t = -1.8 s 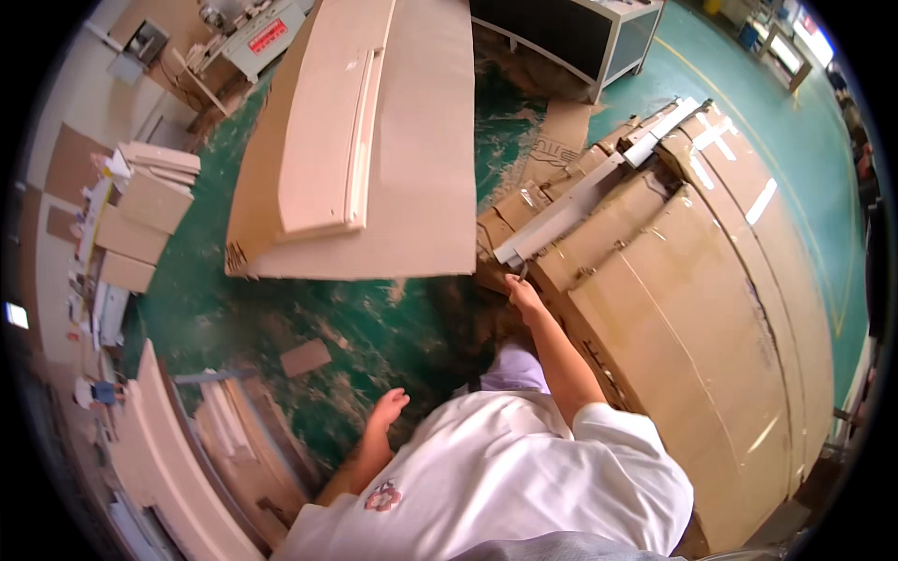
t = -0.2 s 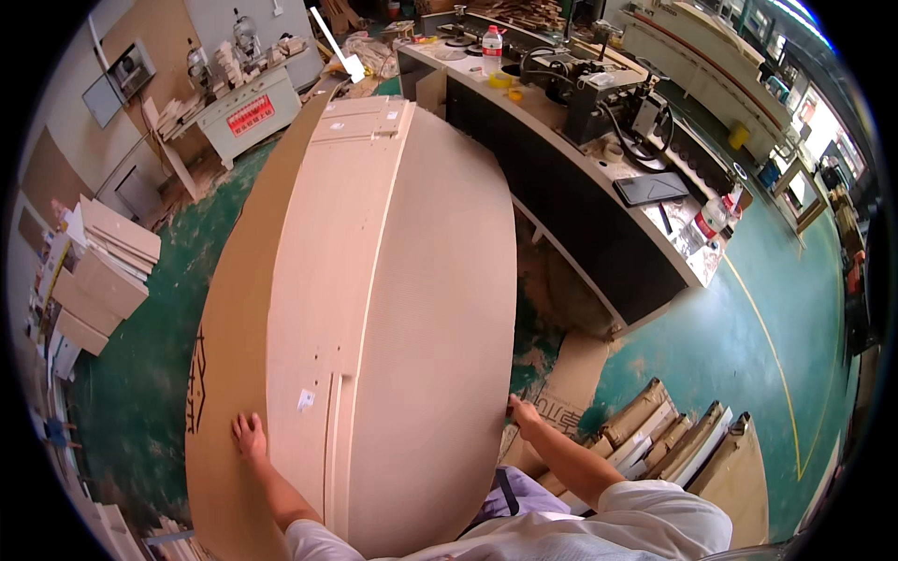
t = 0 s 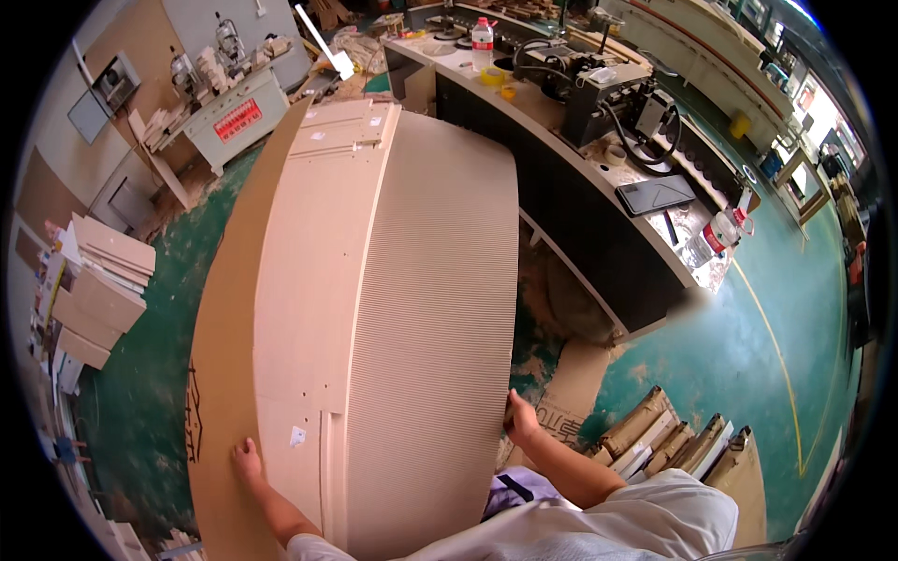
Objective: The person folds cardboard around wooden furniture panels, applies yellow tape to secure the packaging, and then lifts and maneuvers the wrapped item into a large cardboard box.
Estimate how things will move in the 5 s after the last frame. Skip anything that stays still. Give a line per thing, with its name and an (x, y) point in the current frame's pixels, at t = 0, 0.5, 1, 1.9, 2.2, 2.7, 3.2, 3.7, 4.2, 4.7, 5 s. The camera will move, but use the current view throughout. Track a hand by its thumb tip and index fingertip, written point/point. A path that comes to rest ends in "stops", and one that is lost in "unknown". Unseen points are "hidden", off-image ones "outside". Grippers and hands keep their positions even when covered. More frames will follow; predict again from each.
large brown cardboard sheet: (368, 344) (394, 268) (408, 192) (335, 222) (347, 266) (312, 251) (301, 223) (309, 208) (312, 309) (272, 379) (281, 420)
yellow utility knife: (511, 407) (542, 231) (537, 121) (393, 217) (371, 216) (339, 215) (313, 215) (319, 186) stops
left hand: (248, 435)/(232, 437) (284, 311)/(265, 315) (287, 296)/(268, 314) (290, 300)/(275, 307) (251, 308)/(247, 308) (250, 291)/(224, 288) (241, 290)/(219, 286) (327, 274)/(309, 273) (304, 289)/(287, 309) (325, 338)/(307, 357) (319, 466)/(304, 486)
right hand: (511, 385)/(496, 390) (541, 213)/(531, 219) (540, 108)/(534, 114) (387, 214)/(378, 223) (399, 246)/(389, 251) (403, 227)/(406, 227) (321, 217)/(314, 204) (368, 117)/(369, 107) (367, 113)/(375, 110) (286, 328)/(269, 324) (281, 330)/(265, 323)

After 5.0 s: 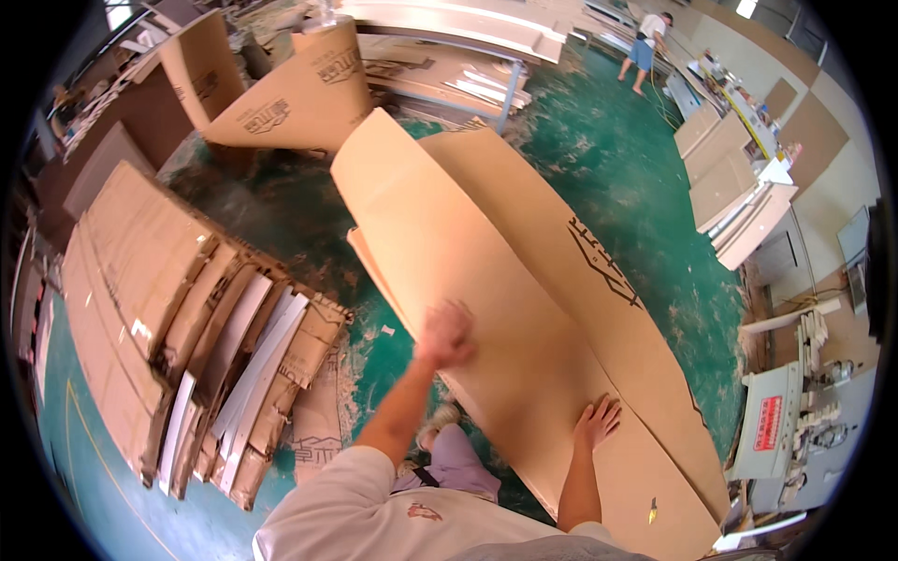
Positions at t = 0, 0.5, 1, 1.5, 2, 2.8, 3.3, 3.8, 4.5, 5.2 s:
large brown cardboard sheet: (533, 330) (477, 238) (550, 324) (587, 443) (615, 469) (635, 490) (642, 486) (643, 483) (618, 451) (652, 385)
yellow tape roll: outside outside outside outside outside outside outside outside (615, 467) (620, 466)
left hand: (472, 344)/(469, 311) (390, 181)/(369, 176) (397, 176)/(390, 171) (503, 421)/(524, 417) (545, 452)/(570, 425) (612, 427)/(628, 398) (597, 454)/(612, 427) (602, 464)/(605, 441) (486, 480)/(514, 458) (512, 465)/(536, 459)
right hand: (592, 407)/(610, 396) (593, 423)/(611, 421) (499, 356)/(521, 357) (496, 389)/(510, 381) (356, 548)/(356, 548) outside outside outside (609, 474)/(614, 463) (647, 345)/(654, 352)

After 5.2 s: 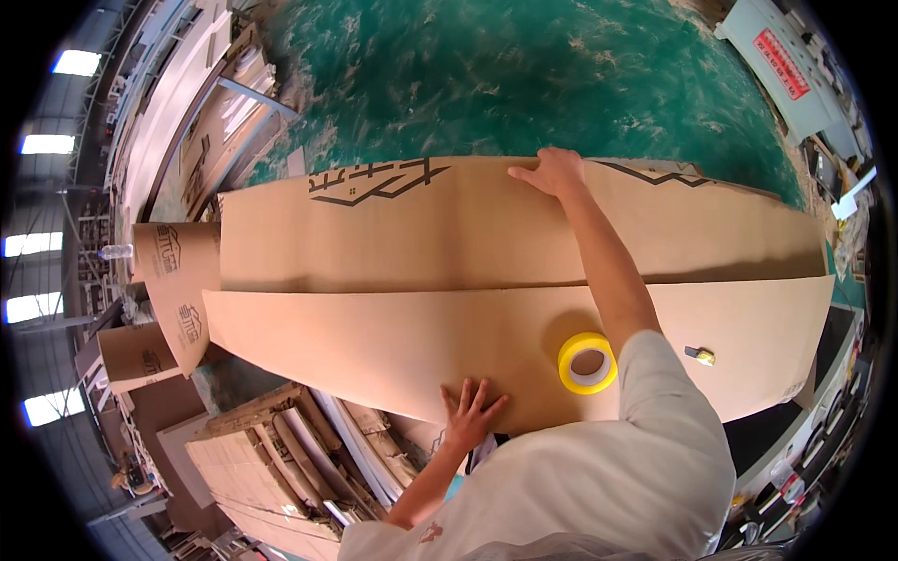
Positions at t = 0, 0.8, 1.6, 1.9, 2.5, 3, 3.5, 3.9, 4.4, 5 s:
large brown cardboard sheet: (498, 295) (524, 308) (491, 301) stops
yellow tape roll: (586, 363) (586, 363) (512, 351) (503, 360) (499, 356) (501, 363) (504, 363) (506, 358) stops
left hand: (487, 415)/(505, 396) (491, 392)/(513, 336) (508, 380)/(507, 363) (506, 382)/(505, 366) (508, 370)/(498, 353) (507, 381)/(498, 362) (506, 382)/(496, 364) (506, 385)/(499, 368) (500, 394)/(501, 374) (499, 395)/(502, 374)
right hand: (516, 176)/(545, 161) (625, 360)/(634, 351) (547, 345)/(550, 335) (479, 326)/(494, 323) (478, 343)/(482, 334) (475, 345)/(481, 334) (479, 347)/(488, 340) (486, 341)/(496, 335) (510, 356)/(513, 348) (515, 356)/(523, 351)

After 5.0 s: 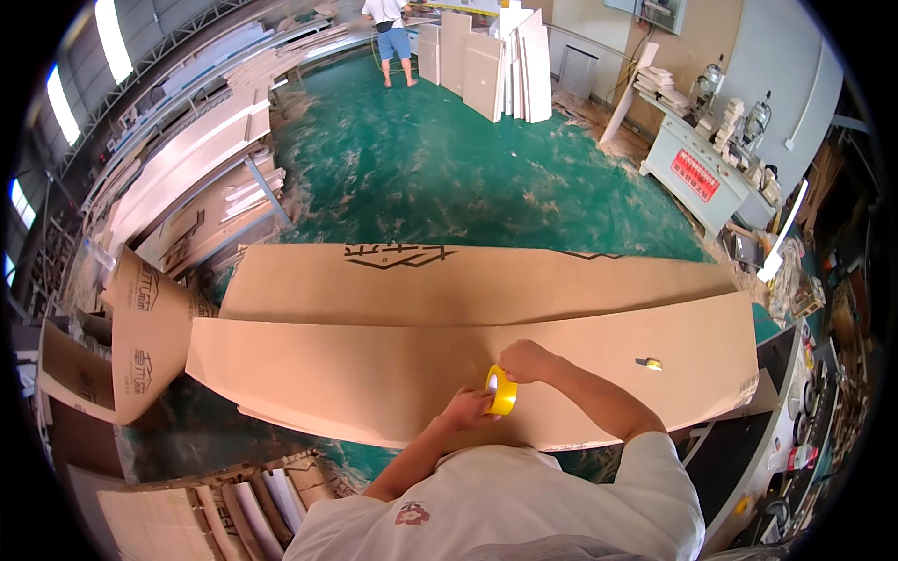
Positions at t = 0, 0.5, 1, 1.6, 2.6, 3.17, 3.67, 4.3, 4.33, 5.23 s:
large brown cardboard sheet: (470, 344) (470, 344) (470, 344) (472, 353) (507, 342) (508, 339) (518, 375) (493, 348) stops
yellow utility knife: (650, 363) (650, 363) (650, 363) (650, 363) (650, 363) (650, 363) (650, 363) (647, 369) (647, 367) (505, 464)
yellow tape roll: (501, 390) (501, 381) (511, 381) (520, 401) (530, 358) (508, 453) (505, 487) (505, 475) (500, 473) (482, 492)
left hand: (497, 417)/(497, 402) (495, 405)/(493, 394) (516, 377)/(509, 387) (478, 463)/(482, 441) (480, 448)/(501, 415) (489, 450)/(502, 412) (543, 283)/(527, 258) (516, 481)/(511, 458) (511, 480)/(503, 461) (482, 476)/(479, 470)
right hand: (510, 373)/(515, 370) (519, 376)/(521, 371) (557, 222)/(554, 215) (486, 255)/(499, 264) (538, 352)/(533, 360) (500, 450)/(507, 458) (599, 474)/(599, 477) (646, 371)/(647, 368) (644, 370)/(645, 367) (509, 465)/(512, 460)

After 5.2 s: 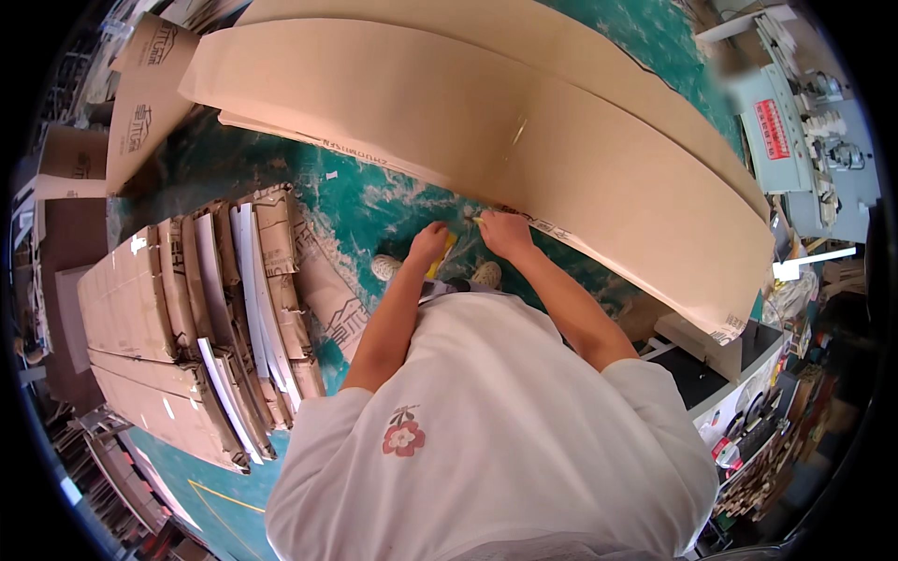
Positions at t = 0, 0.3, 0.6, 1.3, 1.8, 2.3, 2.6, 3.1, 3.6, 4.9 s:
large brown cardboard sheet: (519, 119) (519, 119) (519, 119) (519, 119) (449, 122) (475, 112) (462, 110) (465, 85) (472, 151) (484, 89)
yellow utility knife: (478, 220) (464, 212) (466, 94) (466, 94) (466, 94) (466, 94) (466, 94) (466, 94) (466, 94) (309, 134)
yellow tape roll: (441, 254) (382, 264) (342, 194) (349, 66) (348, 83) (356, 67) (339, 77) (328, 154) (310, 180) (322, 174)
left hand: (448, 229)/(447, 224) (384, 240)/(386, 238) (322, 172)/(334, 168) (347, 68)/(338, 55) (329, 111)/(345, 83) (301, 117)/(320, 93) (309, 134)/(323, 100) (310, 127)/(324, 90) outside (314, 147)/(322, 145)
right hand: (482, 223)/(487, 219) (470, 210)/(474, 203) (418, 114)/(427, 99) outside outside (350, 50)/(365, 69) (330, 64)/(347, 83) (319, 145)/(330, 162) (367, 214)/(372, 218) (327, 144)/(333, 142)

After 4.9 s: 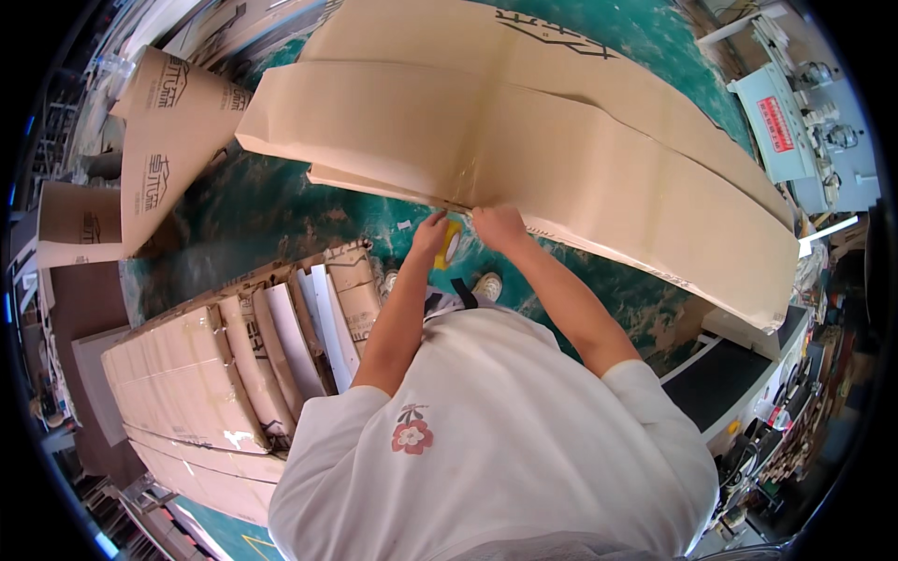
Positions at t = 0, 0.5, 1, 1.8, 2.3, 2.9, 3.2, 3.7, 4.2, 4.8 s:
large brown cardboard sheet: (547, 133) (547, 133) (547, 133) (468, 118) (491, 114) (473, 115) (494, 129) (488, 121) stops
yellow utility knife: (463, 212) (470, 189) (468, 106) (468, 106) (468, 106) (468, 106) (468, 106) (468, 106) (360, 147) (294, 165)
yellow tape roll: (448, 245) (379, 291) (345, 158) (352, 125) (356, 104) (325, 213) (322, 208) (319, 209) (331, 220) (282, 223)
left hand: (443, 218)/(444, 213) (374, 267)/(377, 261) (327, 139)/(335, 126) (343, 155)/(348, 125) (309, 179)/(328, 145) (323, 168)/(340, 135) (386, 92)/(386, 65) (326, 187)/(323, 162) (331, 181)/(324, 197) (283, 196)/(289, 196)
right hand: (477, 220)/(482, 217) (467, 191)/(473, 180) (338, 129)/(344, 125) (398, 4)/(408, 10) (357, 81)/(378, 89) (335, 189)/(346, 209) (354, 201)/(364, 212) (459, 157)/(465, 141) (382, 163)/(385, 157) (311, 183)/(314, 179)

